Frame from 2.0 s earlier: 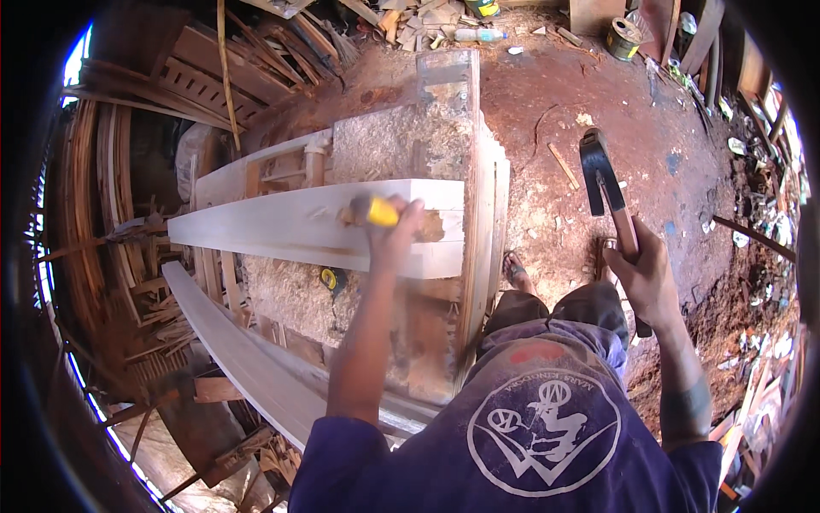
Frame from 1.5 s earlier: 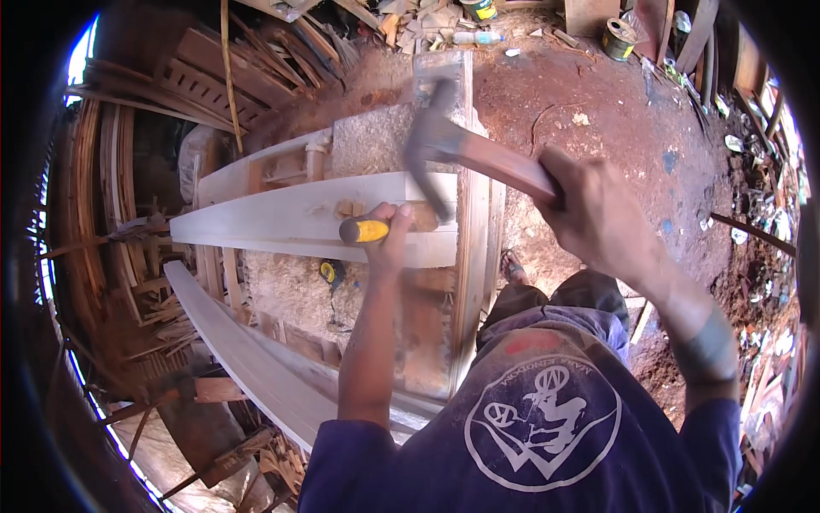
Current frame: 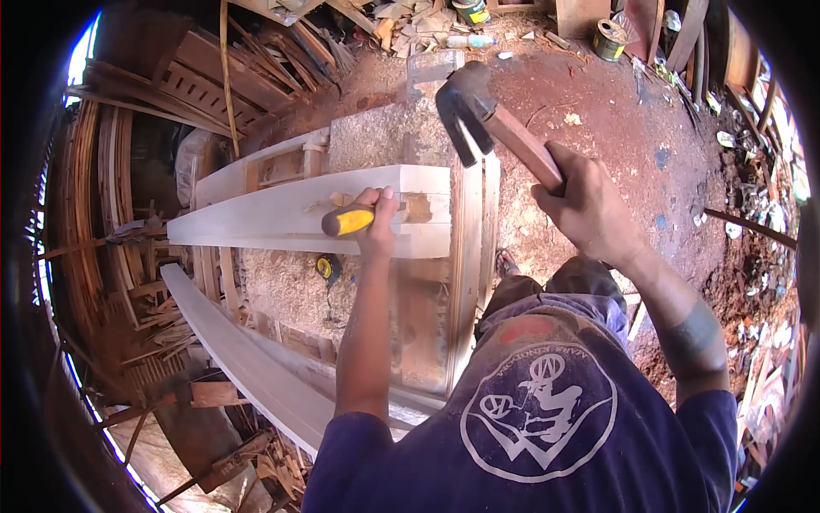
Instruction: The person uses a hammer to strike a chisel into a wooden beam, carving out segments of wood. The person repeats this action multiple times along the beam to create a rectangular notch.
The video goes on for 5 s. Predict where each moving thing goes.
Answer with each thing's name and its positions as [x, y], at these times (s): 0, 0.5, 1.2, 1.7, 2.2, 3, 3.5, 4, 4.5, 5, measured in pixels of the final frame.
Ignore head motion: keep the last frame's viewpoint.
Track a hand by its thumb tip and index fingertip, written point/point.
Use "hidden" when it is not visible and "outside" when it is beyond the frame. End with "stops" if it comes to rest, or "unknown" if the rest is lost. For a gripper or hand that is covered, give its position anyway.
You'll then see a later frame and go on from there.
claw hammer with wooden handle: [523, 144] [424, 163] [343, 159] [387, 206] [475, 113] [330, 192] [455, 171] [474, 138] [547, 142] [403, 153]
chisel with yellow and black handle: [369, 215] [380, 213] [370, 214] [384, 232] [401, 254] [389, 214] [383, 193] [386, 212] [366, 185] [379, 201]
left hand: [386, 193]/[384, 213] [397, 195]/[394, 201] [388, 199]/[389, 199] [410, 193]/[404, 194] [415, 225]/[412, 234] [390, 179]/[393, 188] [398, 178]/[394, 172] [403, 187]/[399, 209] [393, 166]/[384, 187] [400, 189]/[397, 201]
right hand: [547, 187]/[554, 177] [510, 190]/[502, 167] [430, 168]/[409, 138] [460, 207]/[448, 179] [504, 169]/[505, 150] [455, 183]/[439, 151] [496, 177]/[476, 145] [528, 175]/[519, 155] [561, 179]/[565, 170] [487, 174]/[477, 146]

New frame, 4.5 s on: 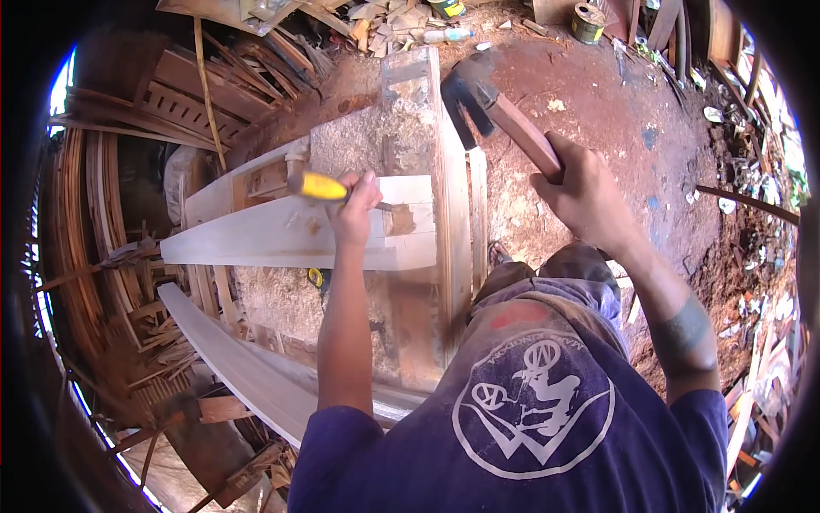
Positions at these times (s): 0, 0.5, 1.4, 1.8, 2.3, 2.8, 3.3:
claw hammer with wooden handle: [525, 135] [365, 166] [273, 173] [370, 200] [584, 168] [543, 160] [441, 153]
chisel with yellow and black handle: [343, 194] [359, 208] hidden hidden [376, 255] [346, 259] [361, 219]
left hand: [369, 172]/[362, 194] [379, 193]/[378, 206] [379, 192]/[380, 192] [374, 192]/[383, 192] [392, 223]/[391, 231] [369, 214]/[368, 231] [382, 198]/[379, 217]
right hand: [542, 172]/[546, 162] [458, 179]/[443, 150] [402, 190]/[378, 145] [425, 188]/[413, 163] [593, 201]/[593, 188] [561, 197]/[565, 187] [495, 185]/[501, 170]

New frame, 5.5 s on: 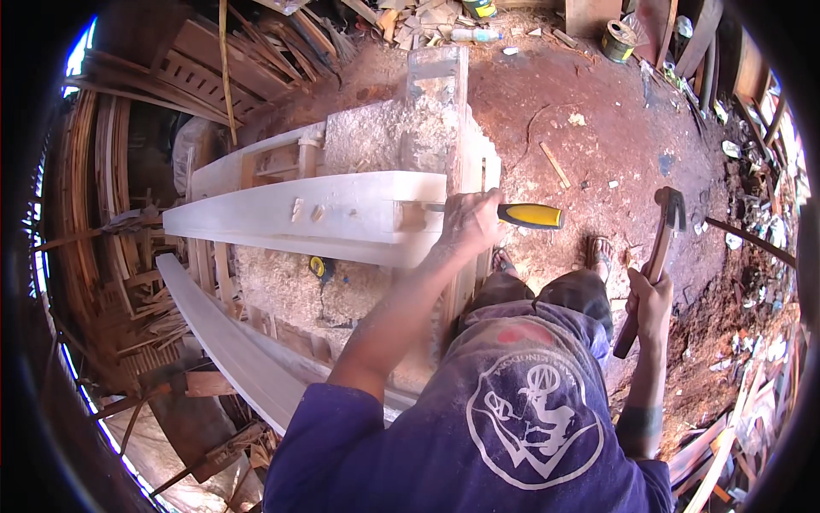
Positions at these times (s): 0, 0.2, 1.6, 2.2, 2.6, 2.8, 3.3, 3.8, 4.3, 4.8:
claw hammer with wooden handle: [657, 256] [679, 258] [625, 265] [632, 244] [592, 249] [638, 248] [620, 259] [626, 265] [627, 266] [639, 274]
chisel with yellow and black handle: [500, 212] [500, 210] [507, 198] [487, 202] [469, 229] [381, 257] [461, 223] [400, 197] [373, 200] [482, 237]
left hand: [497, 217]/[500, 203] [498, 216]/[501, 202] [501, 207]/[498, 193] [483, 208]/[485, 197] [468, 227]/[470, 217] [403, 229]/[400, 237] [473, 210]/[460, 213] [420, 208]/[392, 199] [400, 204]/[384, 203] [494, 237]/[490, 230]
right hand: [634, 270]/[638, 278] [656, 264]/[661, 273] [614, 261]/[615, 274] [603, 258]/[605, 266] [578, 267]/[581, 264] [617, 257]/[620, 263] [602, 273]/[607, 278] [608, 271]/[613, 279] [608, 275]/[613, 279] [617, 283]/[624, 291]

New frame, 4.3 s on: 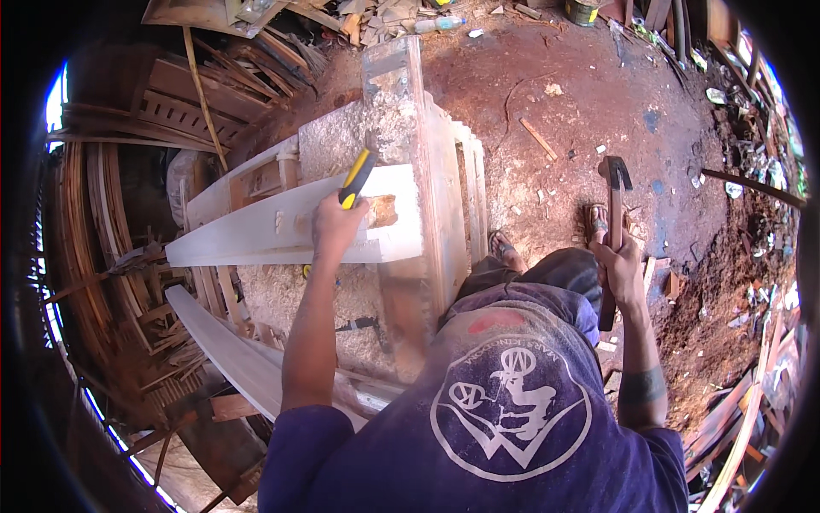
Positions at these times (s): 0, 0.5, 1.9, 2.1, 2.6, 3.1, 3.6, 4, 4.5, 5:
claw hammer with wooden handle: [615, 228] [630, 235] [551, 229] [630, 259] [636, 220] [550, 189] [348, 198] [399, 170] [513, 132] [531, 133]
chisel with yellow and black handle: [346, 201] [454, 220] [446, 203] [448, 196] [336, 274] [348, 207] [360, 204] [351, 206] [400, 231] [329, 234]
left hand: [372, 201]/[358, 202] [467, 218]/[461, 212] [451, 200]/[446, 187] [448, 202]/[446, 189] [360, 240]/[364, 249] [357, 190]/[358, 207] [376, 189]/[377, 186] [365, 190]/[365, 195] [417, 207]/[409, 221] [338, 206]/[337, 222]
right hand: [597, 240]/[603, 244] [607, 248]/[617, 255] [543, 249]/[551, 245] [577, 252]/[581, 251] [618, 232]/[621, 228] [544, 209]/[548, 202] [418, 186]/[394, 164] [461, 190]/[449, 167] [516, 165]/[522, 147] [518, 168]/[533, 161]

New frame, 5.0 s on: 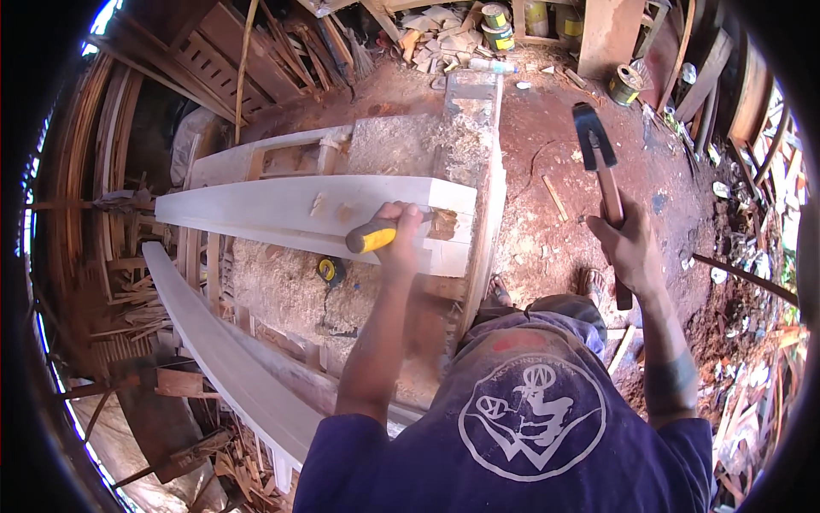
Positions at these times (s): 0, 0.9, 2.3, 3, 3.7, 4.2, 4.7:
claw hammer with wooden handle: [610, 195] [480, 218] [474, 206] [553, 175] [494, 122] [391, 138] [589, 205]
chisel with yellow and black handle: [392, 231] hidden hidden [420, 270] [400, 212] [389, 218] [402, 248]
left hand: [410, 207]/[403, 221] [435, 196]/[430, 205] [422, 186]/[417, 194] [433, 238]/[429, 246] [417, 191]/[411, 209] [415, 210]/[415, 207] [422, 219]/[417, 234]
right hand: [595, 219]/[604, 217] [523, 234]/[519, 215] [527, 217]/[521, 189] [580, 213]/[576, 199] [556, 172]/[555, 151] [498, 199]/[496, 157] [598, 239]/[599, 233]

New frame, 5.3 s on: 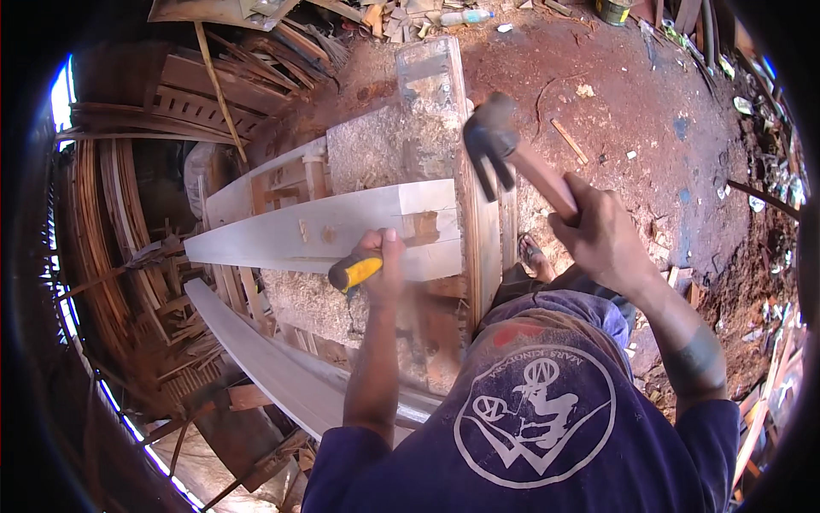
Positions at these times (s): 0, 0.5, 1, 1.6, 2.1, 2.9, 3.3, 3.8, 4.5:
claw hammer with wooden handle: [545, 178] [394, 249] [294, 254] [621, 209] [655, 248] [679, 271] [618, 281] [582, 259] [664, 282]
chisel with yellow and black handle: [377, 262] [380, 262] [378, 258] [382, 265] [373, 285] [526, 225] [528, 221] stops
left hand: [386, 230]/[390, 251] [397, 233]/[399, 234] [393, 234]/[394, 232] [392, 230]/[390, 245] [411, 240]/[406, 248] [526, 227]/[527, 217] [531, 230]/[527, 215] [521, 232]/[523, 219] [519, 222]/[520, 213]
right hand: [562, 219]/[567, 209] [446, 241]/[428, 216] [420, 243]/[393, 208] [626, 241]/[626, 228] [639, 260]/[639, 256] [661, 277]/[664, 286] [607, 284]/[606, 285] [587, 278]/[586, 283] [639, 280]/[632, 280]

